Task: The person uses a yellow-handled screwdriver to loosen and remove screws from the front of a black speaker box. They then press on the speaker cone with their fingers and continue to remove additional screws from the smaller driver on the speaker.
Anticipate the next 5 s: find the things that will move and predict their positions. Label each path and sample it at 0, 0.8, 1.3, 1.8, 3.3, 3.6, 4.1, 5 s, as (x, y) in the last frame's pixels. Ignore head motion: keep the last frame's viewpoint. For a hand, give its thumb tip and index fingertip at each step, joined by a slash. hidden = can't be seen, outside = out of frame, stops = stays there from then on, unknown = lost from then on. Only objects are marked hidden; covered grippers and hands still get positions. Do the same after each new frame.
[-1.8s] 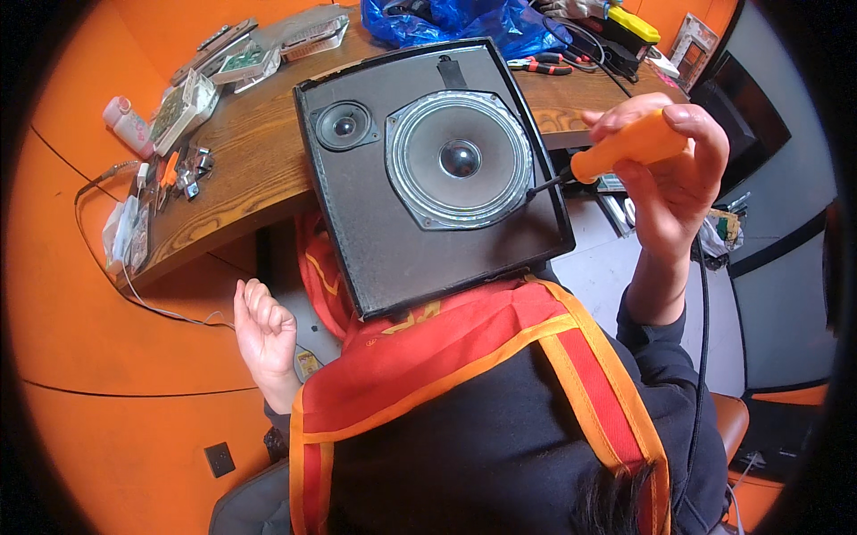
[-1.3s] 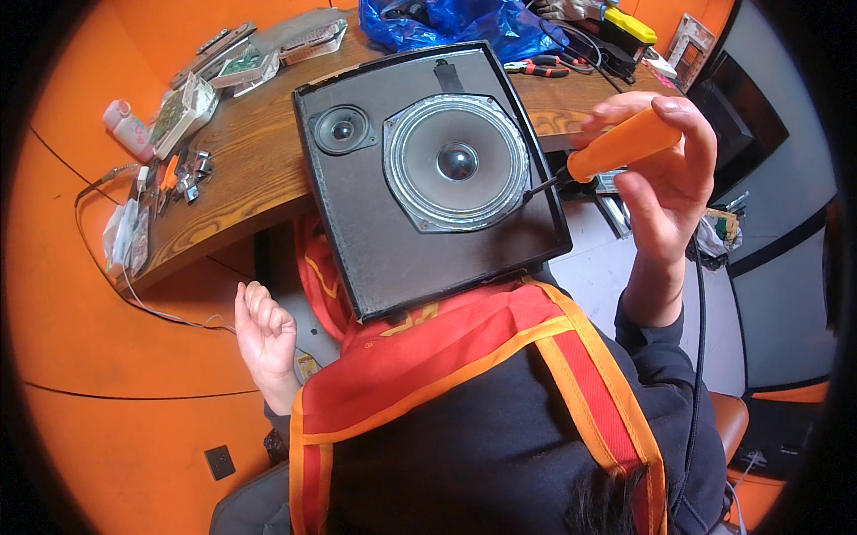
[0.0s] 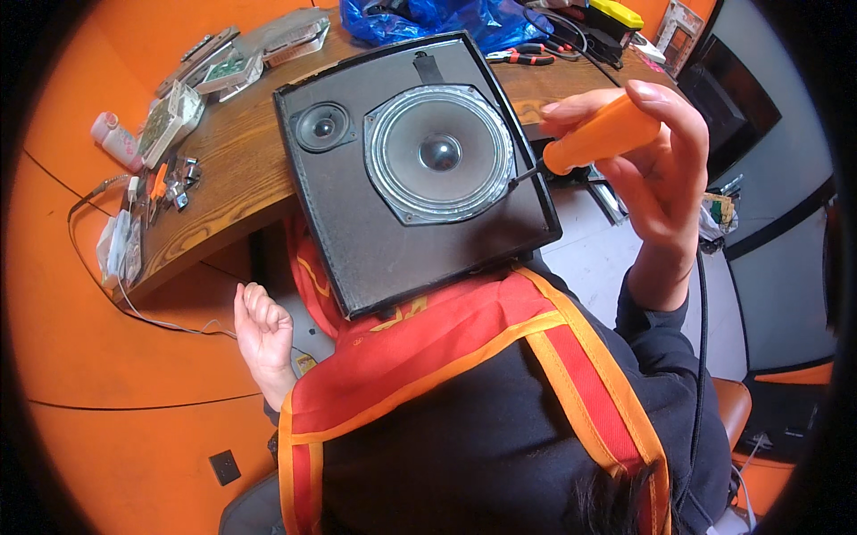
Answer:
yellow-handled screwdriver: (589, 142) (674, 158) (543, 179) (537, 188) (470, 282) (364, 358) (327, 366) (602, 183)
right hand: (589, 166)/(626, 83) (620, 171)/(704, 98) (528, 190)/(530, 169) (524, 192)/(521, 173) (463, 252)/(429, 241) (379, 337)/(322, 335) (334, 343)/(312, 336) (537, 185)/(528, 171)

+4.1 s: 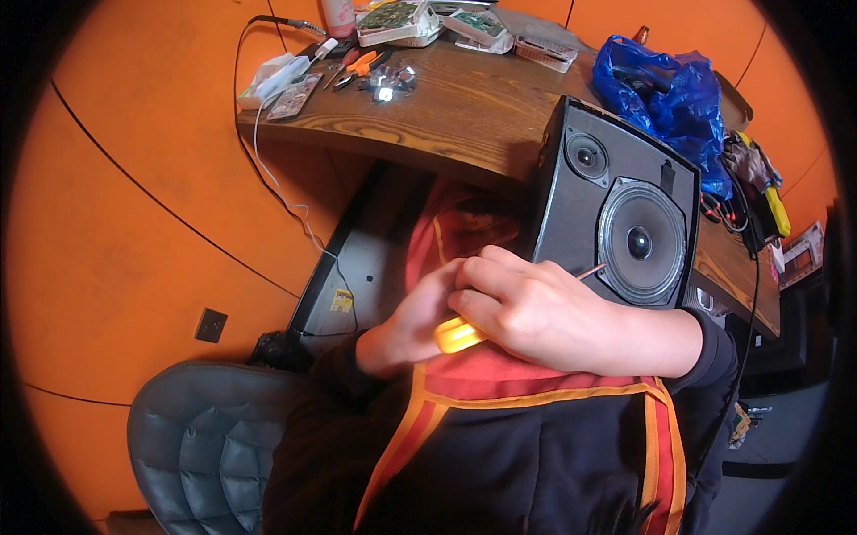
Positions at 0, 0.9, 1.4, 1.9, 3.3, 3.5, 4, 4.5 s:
yellow-handled screwdriver: (466, 333) (726, 339) (701, 336) (694, 335) (689, 281) (684, 281) (701, 281) (695, 280)
black speaker box: (613, 221) (613, 221) (613, 221) (613, 221) (598, 238) stops
left hand: (469, 254)/(500, 269) (432, 83)/(418, 84) (421, 88)/(410, 81) (417, 84)/(410, 75) (539, 215)/(553, 183) (555, 241)/(572, 207) (566, 256)/(584, 217) (563, 252)/(582, 191)
right hand: (487, 319)/(474, 301) (691, 314)/(697, 302) (669, 315)/(674, 306) (664, 315)/(668, 304) (670, 282)/(683, 256) (666, 279)/(682, 250) (677, 272)/(682, 241) (671, 276)/(681, 240)

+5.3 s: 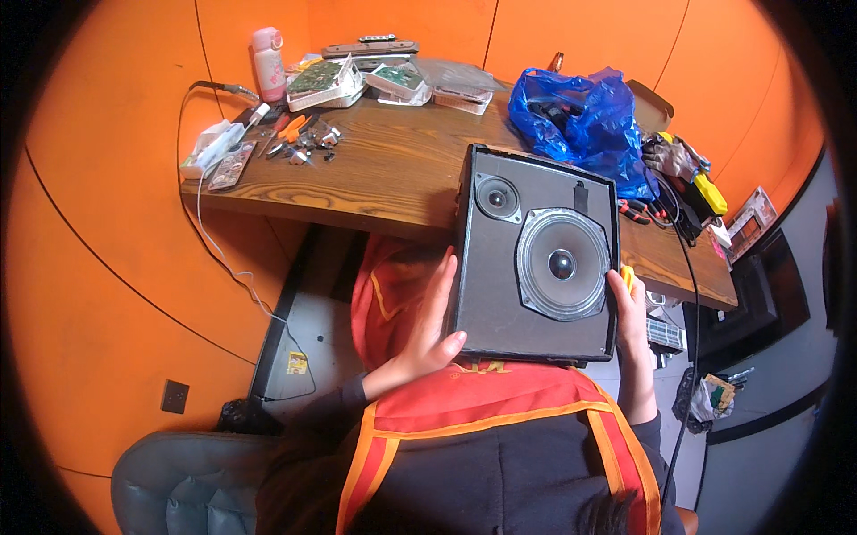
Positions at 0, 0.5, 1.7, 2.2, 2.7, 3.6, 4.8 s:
left hand: (463, 337)/(448, 256) (462, 336)/(437, 254) (492, 221)/(484, 170) (491, 217)/(487, 172) (484, 219)/(479, 167) (493, 220)/(515, 183) (508, 286)/(535, 215)

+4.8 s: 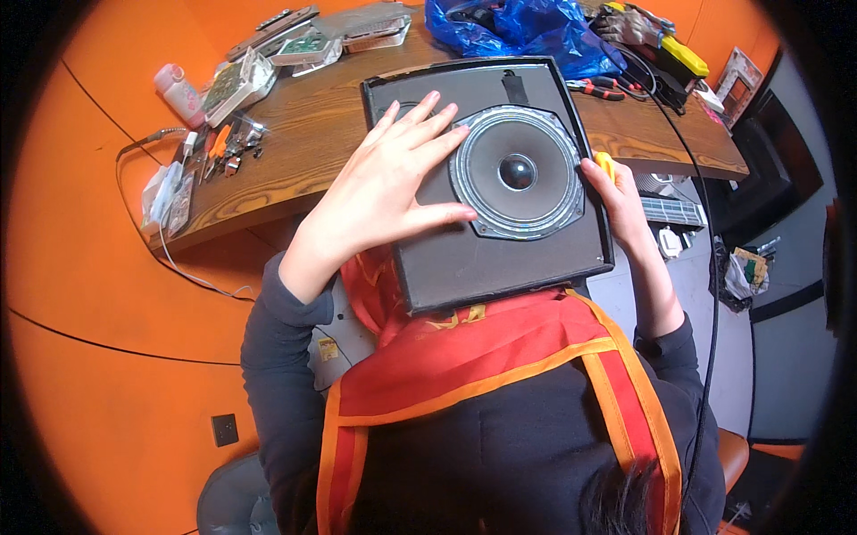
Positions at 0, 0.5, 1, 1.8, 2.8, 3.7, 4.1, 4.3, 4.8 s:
yellow-handled screwdriver: (605, 169) (606, 135) (595, 124) (598, 128) stops
left hand: (465, 216)/(467, 128) (486, 240)/(485, 142) (482, 237)/(470, 141) (483, 237)/(465, 148) (475, 234)/(466, 140) (482, 232)/(462, 148) (480, 232)/(462, 150) (482, 235)/(472, 151) (486, 235)/(491, 178)
right hand: (581, 162)/(581, 179) (572, 133)/(579, 104) (570, 127)/(552, 107) stops

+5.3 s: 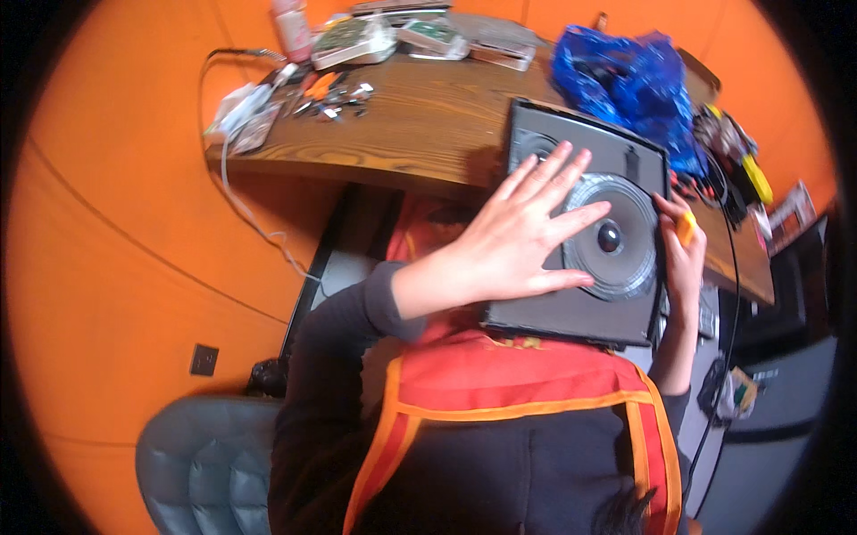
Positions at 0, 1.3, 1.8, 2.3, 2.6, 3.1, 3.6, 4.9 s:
left hand: (581, 282)/(608, 208) (513, 285)/(495, 201) (458, 126)/(445, 100) (466, 143)/(450, 131) (346, 111)/(352, 106) (342, 117)/(357, 113) (348, 111)/(351, 104) (369, 121)/(369, 117)

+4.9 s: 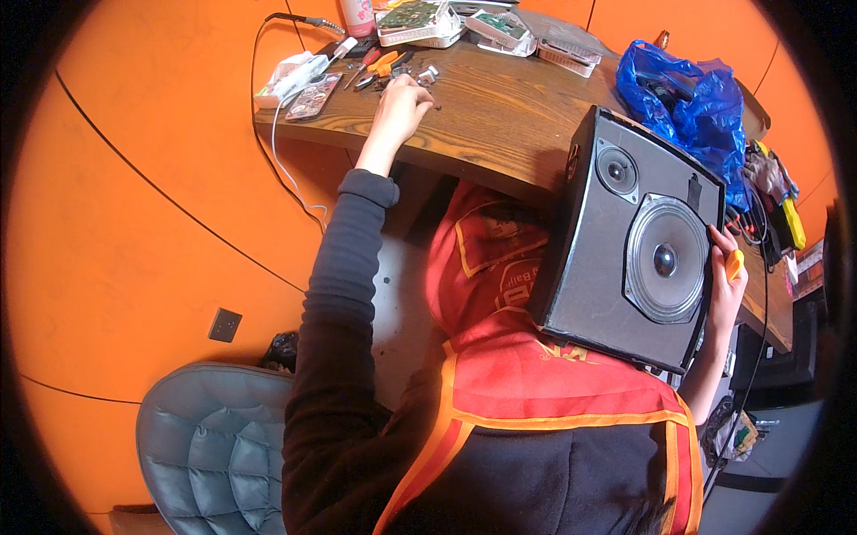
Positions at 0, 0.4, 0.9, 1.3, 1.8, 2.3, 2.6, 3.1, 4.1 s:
left hand: (431, 105)/(431, 101) (438, 105)/(437, 102) (439, 112)/(440, 105) (433, 109)/(432, 105) (403, 87)/(407, 82) (415, 95)/(416, 90) (417, 98)/(415, 94) (424, 97)/(419, 95) (427, 104)/(421, 102)

